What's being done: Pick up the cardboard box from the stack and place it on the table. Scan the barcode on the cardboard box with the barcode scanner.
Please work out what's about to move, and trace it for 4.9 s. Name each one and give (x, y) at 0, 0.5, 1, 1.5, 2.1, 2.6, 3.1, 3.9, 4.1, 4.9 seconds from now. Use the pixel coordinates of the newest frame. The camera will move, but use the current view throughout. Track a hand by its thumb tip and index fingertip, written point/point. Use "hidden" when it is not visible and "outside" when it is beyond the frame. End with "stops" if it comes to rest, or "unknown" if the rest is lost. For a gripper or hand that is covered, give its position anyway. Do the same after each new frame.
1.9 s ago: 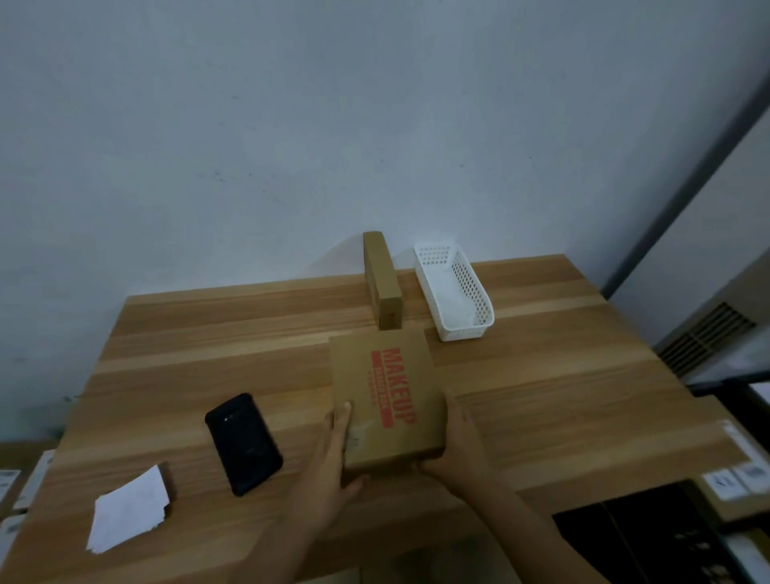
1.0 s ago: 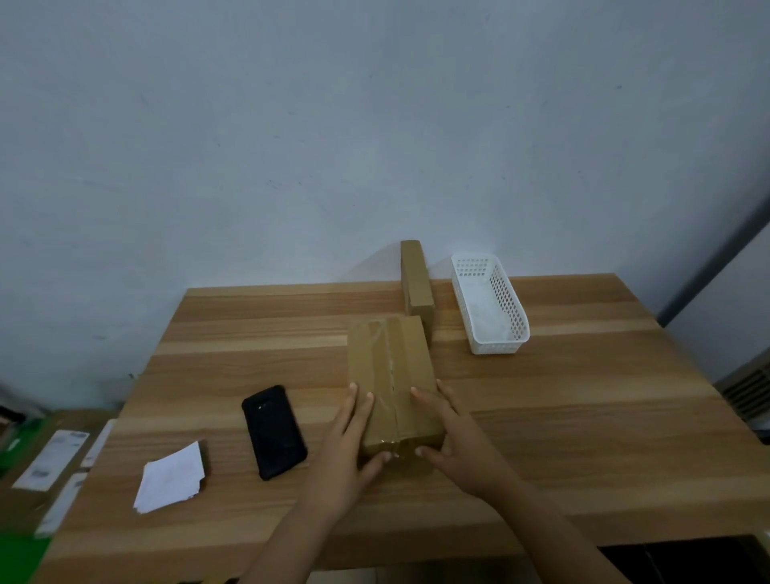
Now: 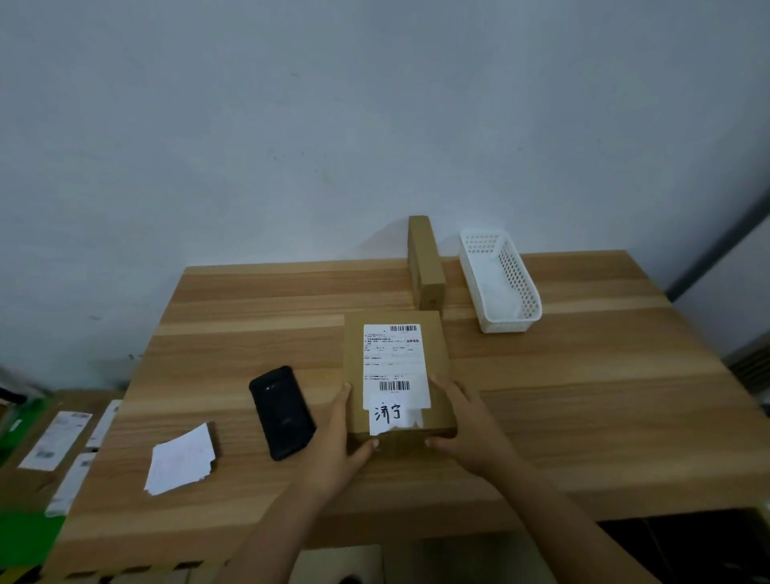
black handheld barcode scanner: (282, 412) (282, 412) (257, 403) (255, 385) (365, 277) (482, 288) (461, 264) (434, 286) (363, 309) (256, 383)
left hand: (378, 440)/(343, 378) (317, 422)/(296, 383) (211, 426)/(198, 395) (208, 417)/(202, 386) (317, 338)/(310, 302) (387, 370)/(380, 331) (390, 382)/(377, 337) (364, 374)/(349, 337) (315, 375)/(298, 336) (153, 460)/(143, 450)
right hand: (425, 438)/(433, 371) (371, 394)/(374, 359) (257, 403)/(282, 370) (253, 409)/(285, 386) (362, 314)/(388, 272) (480, 301)/(458, 273) (457, 285)/(445, 276) (442, 298)/(415, 264) (371, 336)/(369, 287) (236, 399)/(269, 375)

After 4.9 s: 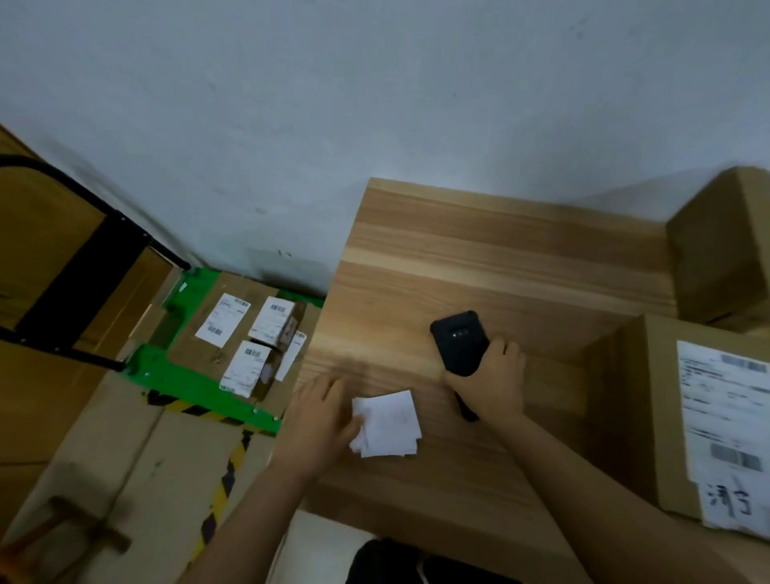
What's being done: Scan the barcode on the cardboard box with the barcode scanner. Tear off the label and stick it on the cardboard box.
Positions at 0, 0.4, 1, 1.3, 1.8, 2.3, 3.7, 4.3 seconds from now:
white label with faint red stamp: (386, 421) (386, 421) (393, 403) (445, 340) outside outside outside outside
left hand: (357, 417)/(347, 403) (371, 425)/(356, 407) (381, 412)/(367, 386) (436, 354)/(424, 330) outside outside outside outside
right hand: (444, 373)/(482, 353) (399, 393)/(410, 377) (407, 391)/(410, 387) (471, 331)/(473, 322) outside outside outside outside

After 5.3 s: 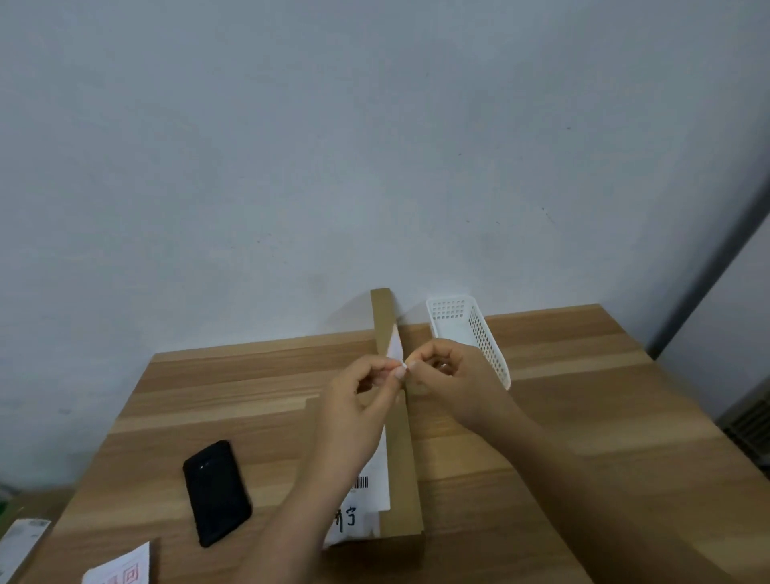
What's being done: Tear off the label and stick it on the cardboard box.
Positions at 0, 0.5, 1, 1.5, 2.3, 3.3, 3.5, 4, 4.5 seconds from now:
white label with faint red stamp: (396, 358) (391, 376) (389, 377) (413, 349) (415, 354) (400, 389) (377, 422) (385, 506) (385, 511)
translucent label backing paper: hidden hidden hidden (441, 351) (466, 363) stops
left hand: (406, 370)/(410, 368) (386, 380)/(391, 376) (382, 381)/(386, 378) (391, 354)/(398, 354) (399, 361)/(407, 356) (380, 410)/(383, 420) (356, 431)/(357, 457) (360, 508)/(356, 520) (365, 512)/(359, 517)
right hand: (409, 365)/(406, 373) (391, 378)/(388, 383) (384, 379)/(383, 382) (462, 346)/(463, 353) (475, 368)/(480, 366) (425, 381)/(420, 388) (402, 416)/(400, 424) (405, 507)/(415, 524) (406, 509)/(417, 524)

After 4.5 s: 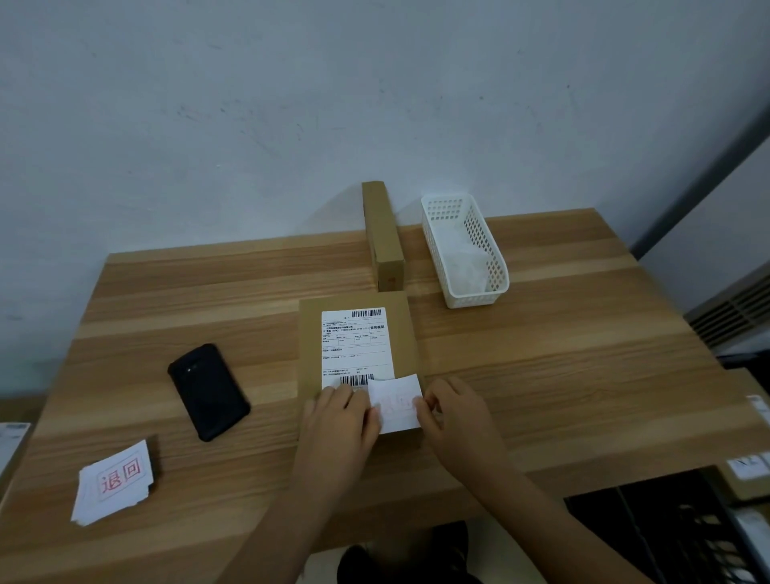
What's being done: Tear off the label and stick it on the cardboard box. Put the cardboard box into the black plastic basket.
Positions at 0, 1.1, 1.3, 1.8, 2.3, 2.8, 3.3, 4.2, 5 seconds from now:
large cardboard box with red MAKEUP print: (359, 364) (359, 364) (359, 364) (408, 368) outside outside outside outside outside
white label with faint red stamp: (395, 403) (398, 410) (398, 406) (443, 418) outside outside outside outside hidden
left hand: (375, 404)/(367, 409) (389, 422)/(380, 389) (382, 426)/(341, 364) (409, 456)/(358, 388) outside outside outside outside outside
right hand: (415, 400)/(427, 413) (409, 425)/(407, 383) (396, 429)/(421, 362) (427, 449)/(455, 397) outside outside outside outside outside

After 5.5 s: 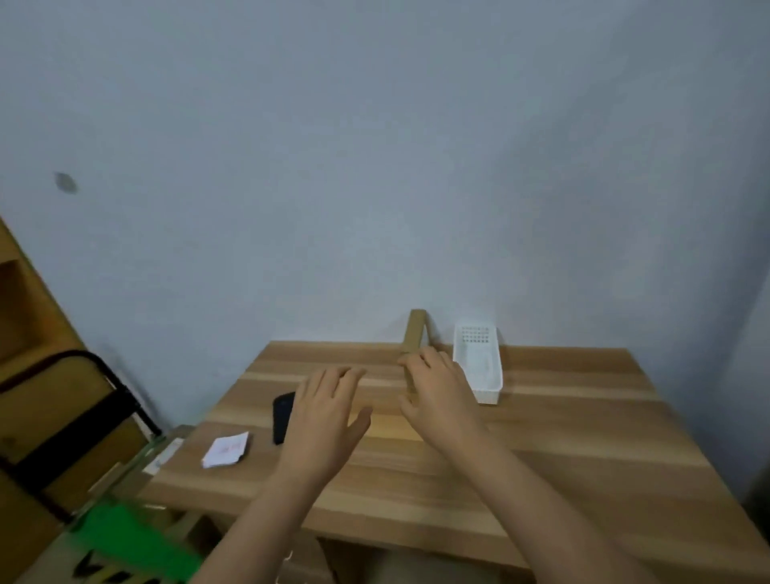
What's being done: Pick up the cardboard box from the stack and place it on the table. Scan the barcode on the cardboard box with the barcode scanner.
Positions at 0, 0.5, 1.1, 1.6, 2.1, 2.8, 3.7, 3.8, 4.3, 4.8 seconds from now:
black handheld barcode scanner: (284, 417) (284, 417) (284, 417) (284, 417) (284, 417) (284, 417) (285, 414) (285, 413) (347, 350) (397, 354)
small flat cardboard box: (415, 335) (415, 335) (415, 335) (409, 342) (381, 393) (371, 403) stops
left hand: (367, 411)/(361, 376) (335, 375)/(332, 348) (407, 345)/(406, 328) (400, 348)/(395, 336) (353, 415)/(353, 395) (345, 422)/(343, 403) (239, 446)/(237, 432) (242, 444)/(238, 430) (305, 376)/(304, 362) (356, 362)/(360, 345)
right hand: (401, 388)/(394, 356) (366, 361)/(364, 338) (421, 341)/(422, 330) (413, 356)/(420, 346) (380, 414)/(395, 384) (365, 427)/(384, 399) (266, 428)/(301, 407) (268, 426)/(302, 405) (342, 368)/(359, 346) (410, 361)/(396, 343)

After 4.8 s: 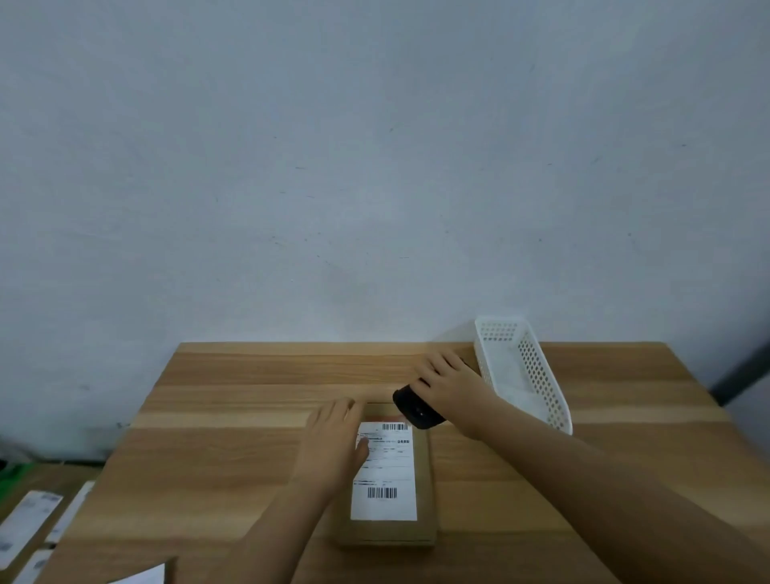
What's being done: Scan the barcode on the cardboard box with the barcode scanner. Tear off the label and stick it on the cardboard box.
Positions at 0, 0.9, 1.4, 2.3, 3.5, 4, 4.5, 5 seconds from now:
black handheld barcode scanner: (430, 401) (348, 416) (246, 496) (247, 511) stops
white label with bold red stamp: (144, 577) (144, 577) (144, 577) outside (197, 380) (243, 376) (226, 400) (227, 379)
left hand: (369, 428)/(368, 392) (299, 489)/(288, 451) outside outside (176, 353)/(184, 357) (245, 331)/(248, 343) (242, 352)/(242, 370) (249, 353)/(214, 325)
right hand: (456, 415)/(427, 383) (366, 442)/(352, 388) (238, 529)/(261, 472) (150, 563)/(147, 578) (224, 356)/(229, 355) (266, 333)/(265, 339) (267, 342)/(262, 355) (269, 343)/(265, 358)

